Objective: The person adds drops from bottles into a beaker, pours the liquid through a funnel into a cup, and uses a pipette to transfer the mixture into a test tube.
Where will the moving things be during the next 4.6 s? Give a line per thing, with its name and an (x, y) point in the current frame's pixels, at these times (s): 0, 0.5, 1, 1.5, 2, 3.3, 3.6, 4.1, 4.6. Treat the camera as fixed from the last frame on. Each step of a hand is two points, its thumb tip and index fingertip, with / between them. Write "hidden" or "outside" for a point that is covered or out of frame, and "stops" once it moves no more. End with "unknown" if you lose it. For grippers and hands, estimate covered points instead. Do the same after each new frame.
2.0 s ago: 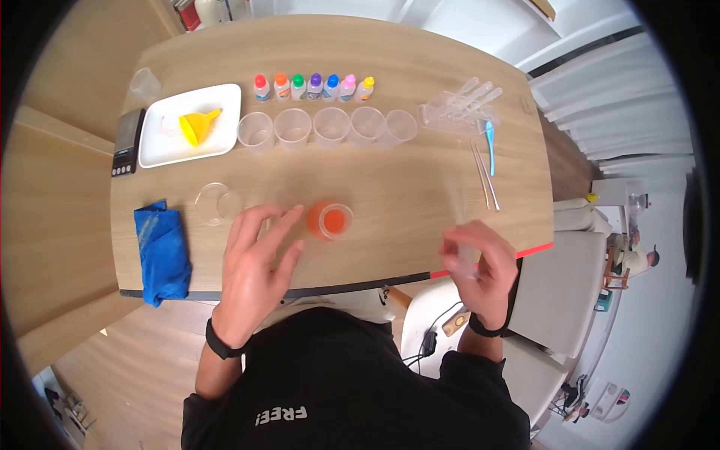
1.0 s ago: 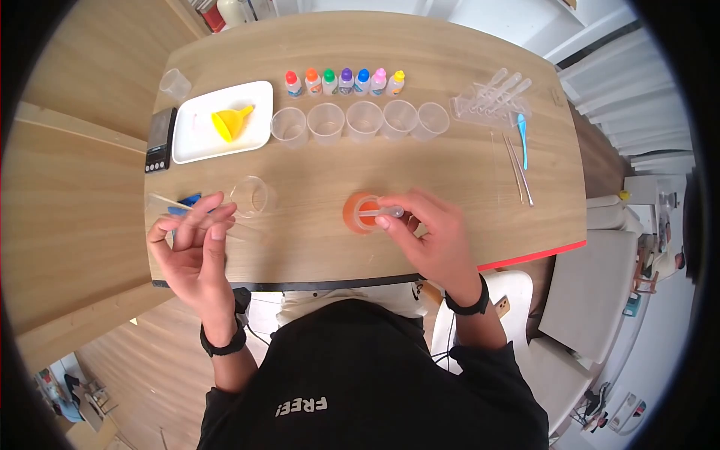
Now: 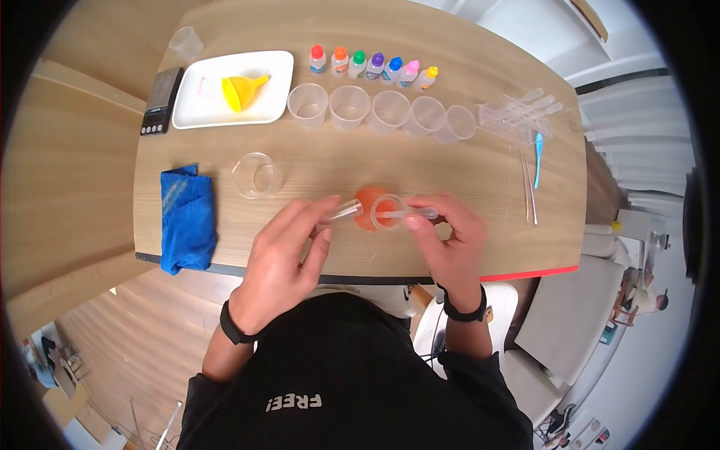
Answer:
clear plastic pipette: (401, 214) (450, 213) (453, 211) (438, 219) (406, 215) (453, 215) (457, 219) (442, 223) (405, 216)
clear glass test tube: (322, 222) (339, 231) stops
left hand: (327, 231)/(335, 202) (348, 239)/(362, 212) (349, 240)/(366, 208) (349, 242)/(366, 209) (349, 241)/(365, 209) (354, 241)/(373, 209) stops
right hand: (400, 217)/(406, 201) (506, 210)/(484, 201) (520, 201)/(493, 194) (482, 210)/(465, 204) (399, 228)/(414, 209) (503, 212)/(484, 204) (523, 214)/(497, 207) (485, 218)/(475, 213) (396, 225)/(409, 210)

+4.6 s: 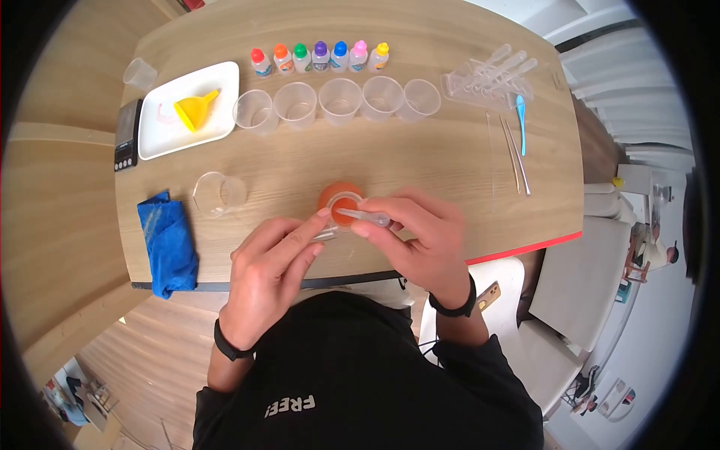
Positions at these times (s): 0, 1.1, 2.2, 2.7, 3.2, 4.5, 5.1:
clear plastic pipette: (360, 215) (423, 206) (360, 213) (360, 209) (409, 204) (352, 217) (391, 210)
right hand: (353, 225)/(363, 207) (488, 202)/(462, 190) (360, 222)/(369, 203) (358, 216)/(362, 198) (464, 197)/(446, 188) (347, 226)/(356, 210) (408, 213)/(411, 195)

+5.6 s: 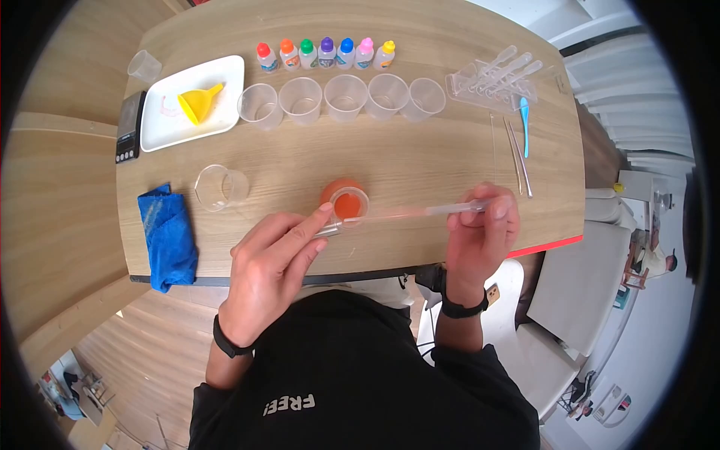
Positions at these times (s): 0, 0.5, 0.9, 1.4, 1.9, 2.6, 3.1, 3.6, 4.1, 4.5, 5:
clear plastic pipette: (426, 211) (420, 221) (366, 216) (365, 206) (428, 204) (426, 222) (357, 209) (366, 205) (427, 205) (409, 215) (405, 211)
right hand: (500, 203)/(473, 190) (492, 213)/(467, 202) (362, 223)/(371, 209) (365, 213)/(370, 196) (494, 206)/(471, 189) (494, 222)/(473, 208) (354, 217)/(361, 202) (366, 211)/(370, 193) (492, 204)/(470, 188) (461, 206)/(449, 198) (430, 216)/(439, 202)

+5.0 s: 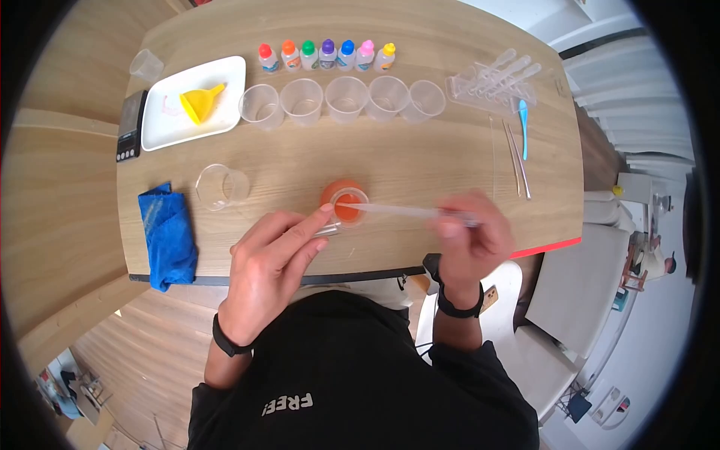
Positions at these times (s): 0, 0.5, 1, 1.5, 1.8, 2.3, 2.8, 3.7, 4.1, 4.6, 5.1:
clear plastic pipette: (405, 210) (355, 208) (399, 208) (422, 215) (412, 218) (361, 214) (372, 207) (409, 217) (423, 210) (356, 209) (397, 209)
right hand: (430, 216)/(439, 202) (356, 211)/(361, 200) (420, 209)/(423, 194) (491, 206)/(467, 196) (475, 208)/(455, 203) (356, 223)/(367, 207) (374, 213)/(378, 194) (466, 208)/(453, 201) (464, 217)/(464, 201) (360, 212)/(363, 200) (419, 212)/(421, 196)

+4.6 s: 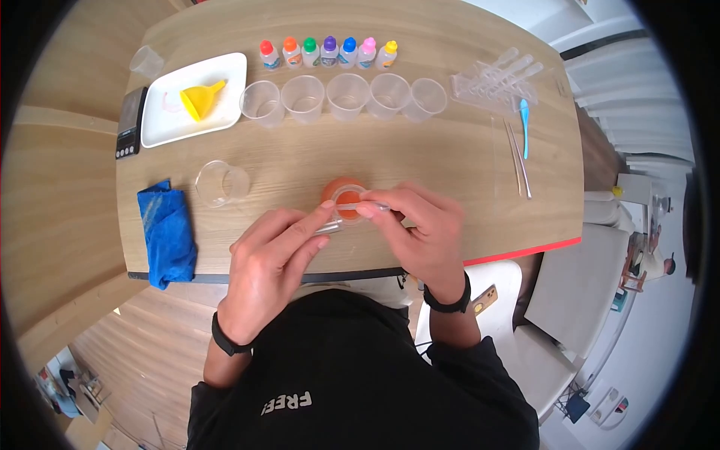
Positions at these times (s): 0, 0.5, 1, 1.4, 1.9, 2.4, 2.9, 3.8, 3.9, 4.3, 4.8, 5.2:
clear plastic pipette: (358, 206) (399, 206) (426, 210) (422, 213) (355, 206) (390, 206) (429, 211) (363, 206) (358, 209) (365, 203) (428, 197) (415, 210)
right hand: (361, 209)/(365, 197) (421, 209)/(423, 193) (488, 201)/(469, 191) (481, 203)/(467, 199) (359, 215)/(364, 202) (404, 209)/(408, 190) (492, 208)/(473, 194) (361, 214)/(369, 199) (358, 214)/(365, 200) (363, 206)/(367, 192) (495, 198)/(476, 183) (468, 201)/(454, 194)

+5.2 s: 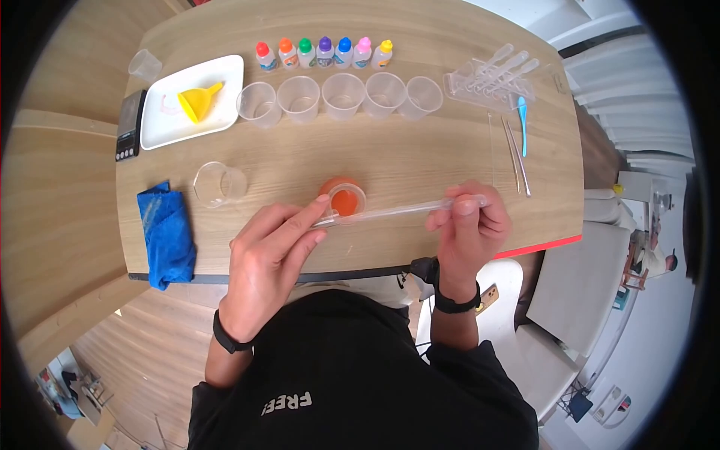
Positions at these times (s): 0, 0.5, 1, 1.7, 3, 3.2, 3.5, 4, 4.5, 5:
clear plastic pipette: (409, 208) (423, 207) (352, 203) (412, 200) (369, 205) (352, 205) (366, 207) (426, 200) (408, 211) (430, 207)
right hand: (463, 199)/(449, 192) (462, 217)/(462, 198) (354, 208)/(358, 196) (464, 203)/(454, 186) (372, 213)/(381, 196) (353, 214)/(358, 200) (367, 214)/(373, 199) (499, 199)/(474, 184) (465, 203)/(453, 194) (492, 216)/(478, 196)

